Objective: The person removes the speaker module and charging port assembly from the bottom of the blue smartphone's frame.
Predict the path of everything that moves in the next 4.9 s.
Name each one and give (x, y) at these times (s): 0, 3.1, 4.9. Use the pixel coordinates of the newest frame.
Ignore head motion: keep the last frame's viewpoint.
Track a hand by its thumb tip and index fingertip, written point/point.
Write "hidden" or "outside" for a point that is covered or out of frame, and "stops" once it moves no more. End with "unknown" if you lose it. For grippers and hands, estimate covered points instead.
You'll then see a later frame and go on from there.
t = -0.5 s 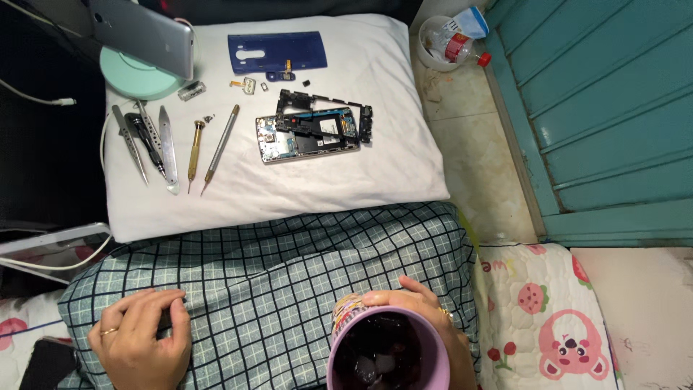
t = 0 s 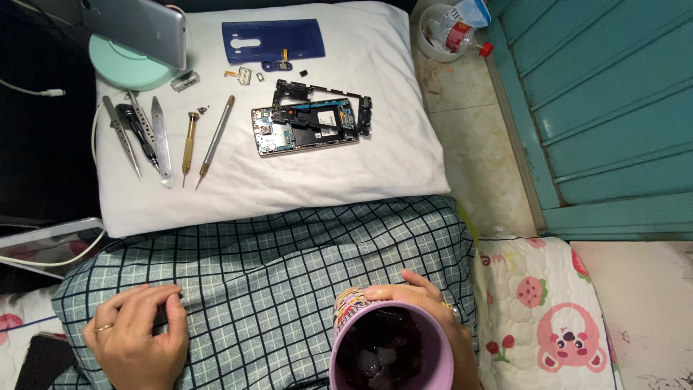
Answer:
purple cup with dark drink: (390, 347) (437, 19) hidden
silver screwdriver: (215, 139) (215, 139) (172, 117)
left hand: (168, 291)/(177, 291) (220, 324)/(226, 323) (194, 147)/(181, 144)
right hand: (396, 312)/(400, 281) (425, 32)/(433, 6) (475, 267)/(489, 246)

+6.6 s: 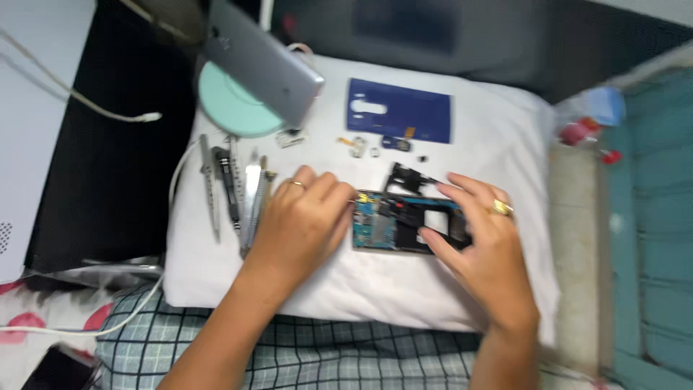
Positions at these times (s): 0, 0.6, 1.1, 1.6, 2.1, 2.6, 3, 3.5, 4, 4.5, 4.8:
black plastic phone midframe: (424, 204) (420, 211) (416, 219) (411, 264) (381, 211) (377, 223) (380, 217) (387, 214) (391, 211) (552, 144) (514, 137)
left hand: (347, 204)/(344, 203) (375, 245)/(357, 202) (378, 262)/(368, 176) (358, 234)/(371, 228) (334, 204)/(330, 180) (331, 199)/(329, 169) (346, 217)/(338, 173) (353, 221)/(351, 182) (354, 220)/(354, 183) (347, 208)/(358, 199) (342, 211)/(353, 200)
right hand: (425, 230)/(438, 190) (418, 240)/(431, 188) (408, 245)/(427, 197) (459, 318)/(414, 230) (404, 269)/(438, 196) (421, 241)/(410, 219) (412, 241)/(409, 232) (415, 239)/(412, 233) (418, 248)/(412, 231) (564, 190)/(561, 187) (550, 179)/(540, 166)

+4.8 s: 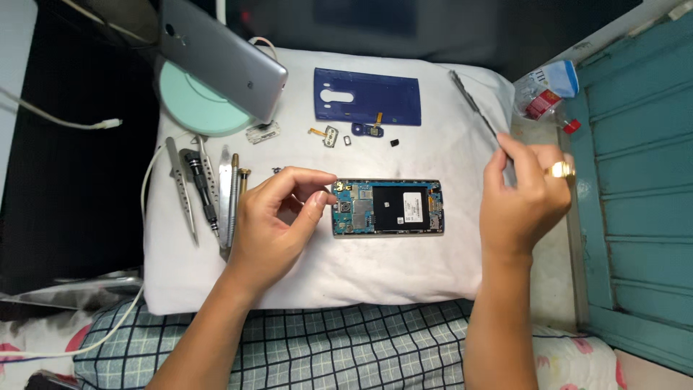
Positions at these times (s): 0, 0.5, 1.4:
black plastic phone midframe: (479, 113) (441, 118) (443, 123)
left hand: (321, 195)/(331, 184) (319, 193)/(329, 183) (297, 186)/(308, 180)
right hand: (514, 150)/(504, 138) (451, 151)/(444, 146) (392, 245)/(390, 186)

